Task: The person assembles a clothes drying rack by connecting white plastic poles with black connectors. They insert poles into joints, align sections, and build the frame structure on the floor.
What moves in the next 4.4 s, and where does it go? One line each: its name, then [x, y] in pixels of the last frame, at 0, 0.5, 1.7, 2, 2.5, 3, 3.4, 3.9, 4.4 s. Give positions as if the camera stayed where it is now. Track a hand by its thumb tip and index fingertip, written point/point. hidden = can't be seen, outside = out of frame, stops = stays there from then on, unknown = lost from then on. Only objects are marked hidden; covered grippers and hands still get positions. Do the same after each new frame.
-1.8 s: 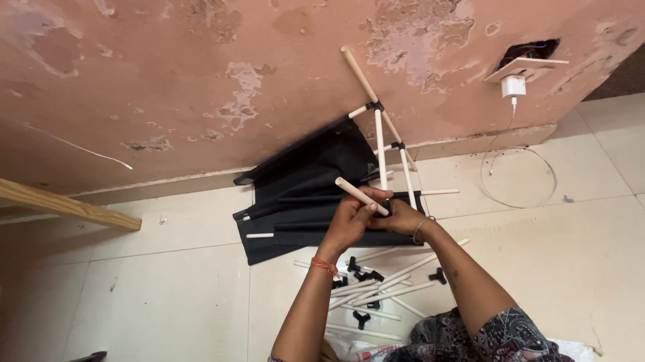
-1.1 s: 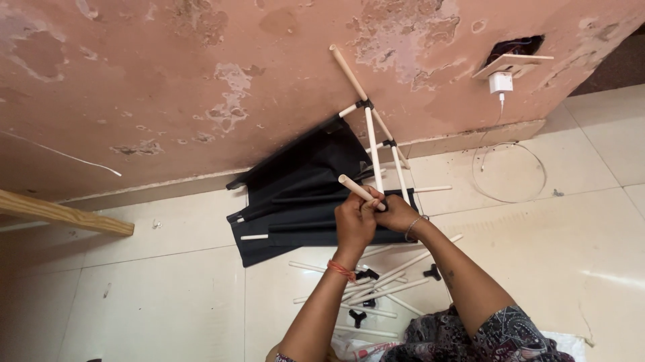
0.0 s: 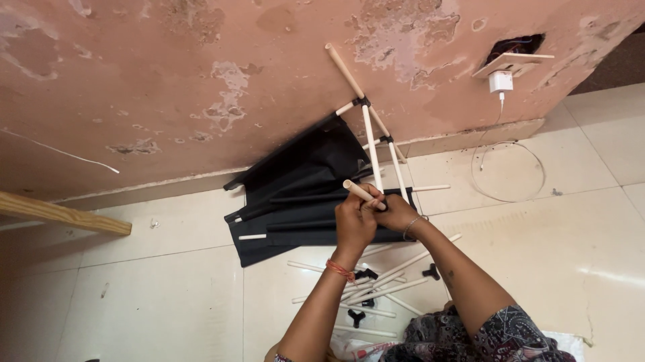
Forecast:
left hand: [375, 195]/[377, 194] [368, 185]/[363, 167] [359, 180]/[354, 170] [362, 199]/[367, 184] [360, 176]/[347, 187] [381, 207]/[379, 197] [378, 206]/[375, 200] [381, 198]/[372, 198] [332, 194]/[330, 170]

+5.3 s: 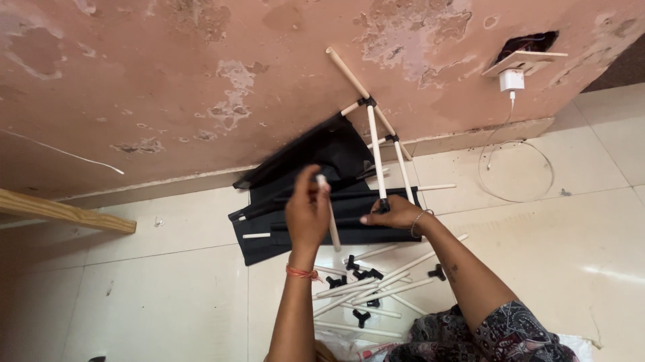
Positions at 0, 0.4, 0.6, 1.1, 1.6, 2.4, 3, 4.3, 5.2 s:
short white plastic pole: [348, 73] [353, 81] [354, 82] [347, 120] [341, 137] [339, 170] [340, 173] [344, 174] [339, 170]
white pole rack frame with black joints: [404, 173] [405, 176] [405, 176] [408, 200] [408, 209] [410, 222] stops
white crossbar pole with black corner connector: [377, 152] [381, 159] [382, 161] [377, 200] [372, 212] [372, 239] [376, 241] [380, 241] [381, 239]
black fabric shelf panel: [301, 171] [308, 177] [308, 178] [300, 188] [296, 191] [293, 201] stops
black plastic corner connector: [384, 205] [389, 216] [391, 218] [380, 271] [375, 281] [375, 305] [381, 307] [391, 308] [391, 305]
left hand: [329, 187]/[320, 173] [350, 235]/[354, 230] [349, 235]/[354, 229] [343, 181]/[316, 152] [332, 167]/[298, 134] [323, 174]/[329, 160] [323, 172]/[325, 173] [332, 175]/[332, 168] [330, 171]/[322, 165]
right hand: [363, 222]/[374, 220] [380, 178]/[379, 181] [379, 180]/[379, 187] [363, 233]/[381, 237] [367, 256]/[381, 253] [371, 178]/[360, 182] [368, 182]/[363, 186] [369, 180]/[363, 186] [372, 177]/[364, 184]

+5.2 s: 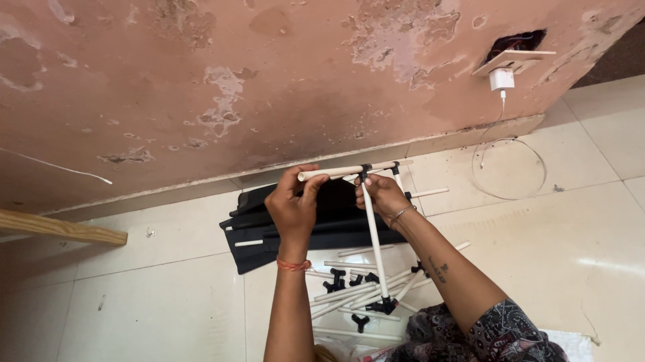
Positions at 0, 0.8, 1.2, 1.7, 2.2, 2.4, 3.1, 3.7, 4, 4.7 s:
short white plastic pole: [330, 173] [308, 171] [331, 221] [350, 263] [364, 242] hidden hidden hidden hidden hidden
white pole rack frame with black joints: [407, 219] [407, 218] [406, 199] [405, 200] [408, 208] [406, 228] [409, 216] [406, 224] [404, 224] [411, 215]
white crossbar pole with black corner connector: [375, 239] [375, 236] [379, 199] [379, 200] [377, 212] [370, 235] [384, 252] [384, 265] [383, 265] [390, 246]
black fabric shelf panel: [284, 206] [294, 204] [295, 191] [297, 191] [296, 194] [291, 202] [291, 211] [282, 218] [275, 224] [276, 219]
black plastic corner connector: [387, 306] [386, 300] [390, 264] [389, 264] [386, 281] [377, 305] [402, 317] [405, 326] [397, 328] [403, 316]
left hand: [321, 173]/[313, 168] [294, 167]/[284, 166] [334, 212]/[328, 207] [346, 243]/[349, 240] [350, 214]/[344, 194] [342, 201]/[331, 175] [347, 197]/[349, 188] [347, 198]/[345, 203] [344, 193]/[343, 200] [333, 200]/[331, 200]
right hand: [364, 179]/[356, 185] [365, 174]/[358, 181] [367, 184]/[366, 179] [370, 189]/[371, 179] [361, 198]/[364, 202] [356, 223]/[362, 225] [371, 173]/[363, 196] [358, 187]/[358, 209] [357, 183]/[358, 205] [381, 159]/[380, 183]

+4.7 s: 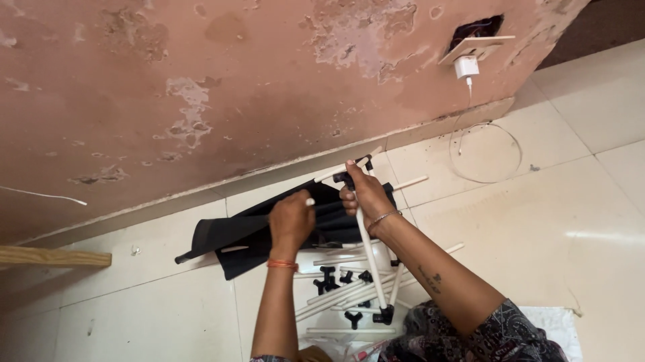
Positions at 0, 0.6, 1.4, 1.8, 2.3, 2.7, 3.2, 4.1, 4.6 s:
white pole rack frame with black joints: [384, 213] [379, 218] [380, 212] [379, 219] [368, 198] [369, 206] [364, 210] [356, 195] [361, 209]
white crossbar pole with black corner connector: [367, 246] [361, 235] [360, 213] [344, 185] [318, 167] [323, 160] [320, 159] [304, 149] [318, 156]
black fabric shelf panel: [250, 230] [272, 238] [261, 245] stops
black plastic corner connector: [384, 316] [374, 308] [372, 286] [345, 251] [326, 235] [321, 225] [314, 210] [308, 206] [314, 208]
left hand: [308, 205]/[306, 205] [343, 248]/[349, 240] [372, 223]/[369, 221] [348, 204]/[354, 209] [320, 184]/[328, 185] [328, 195]/[323, 170] [319, 214]/[331, 193] [317, 205]/[312, 199] [317, 209]/[319, 206]
right hand: [350, 161]/[351, 184] [356, 159]/[337, 170] [352, 166]/[346, 166] [345, 182]/[344, 177] [330, 255]/[331, 250] [325, 239]/[328, 228] [327, 236]/[319, 245] [326, 227]/[328, 229] [321, 234]/[314, 240]

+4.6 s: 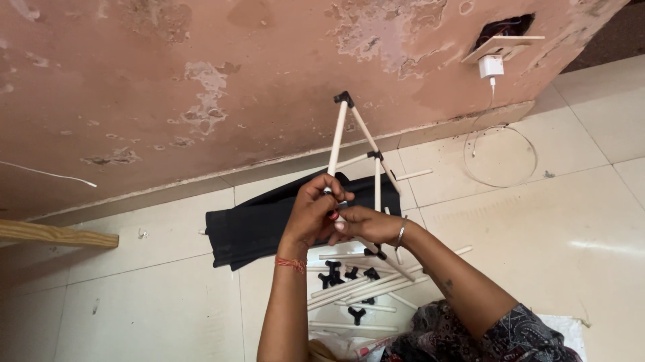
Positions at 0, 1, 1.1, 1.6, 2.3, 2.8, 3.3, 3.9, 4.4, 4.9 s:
white pole rack frame with black joints: [378, 201] [375, 193] [375, 193] [373, 187] [377, 202] [374, 188] [374, 188] [378, 187] stops
white crossbar pole with black corner connector: [337, 146] [331, 141] [333, 142] [325, 139] [343, 145] [332, 134] [333, 137] stops
left hand: [333, 200]/[336, 196] [336, 191]/[335, 189] [339, 193]/[338, 190] [336, 190]/[332, 185] [346, 205]/[353, 189] [337, 199]/[347, 183] [340, 199]/[350, 187] [341, 197]/[351, 182] stops
right hand: [335, 225]/[327, 230] [337, 220]/[335, 226] [341, 221]/[341, 228] [341, 218]/[340, 213] [339, 226]/[337, 232] [335, 223]/[332, 212] [342, 216]/[339, 218] [339, 215]/[335, 212] [342, 216]/[351, 206] [347, 214]/[340, 213]

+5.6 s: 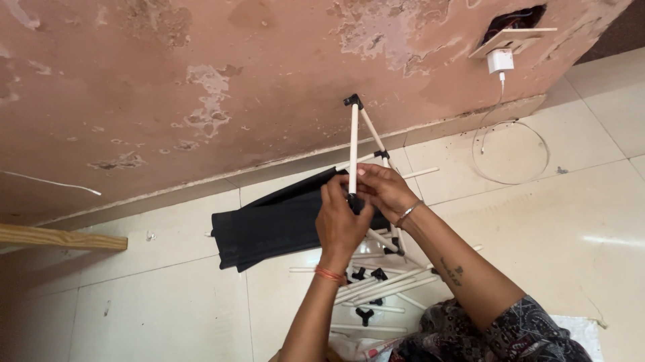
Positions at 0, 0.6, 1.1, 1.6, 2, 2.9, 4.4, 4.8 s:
white pole rack frame with black joints: [393, 201] [401, 201] [400, 198] [398, 201] [399, 202] [398, 214] stops
white crossbar pole with black corner connector: [354, 149] [372, 156] [369, 158] [372, 161] [371, 157] [388, 145] [345, 192] [342, 185]
black plastic corner connector: [355, 203] [368, 211] [379, 217] [384, 222] [387, 224] [375, 224] [344, 251] [344, 251]
left hand: [369, 202]/[346, 178] [385, 217]/[375, 198] [399, 222]/[366, 193] [391, 224]/[381, 231] [396, 229]/[381, 227] [385, 219]/[373, 213] [299, 186]/[289, 171] [289, 188]/[279, 176]
right hand: [361, 171]/[352, 169] [386, 146]/[367, 160] [373, 156]/[360, 163] [377, 151]/[363, 160] [374, 154]/[360, 166] [390, 144]/[374, 152] [369, 195]/[368, 192] [368, 185]/[363, 176]

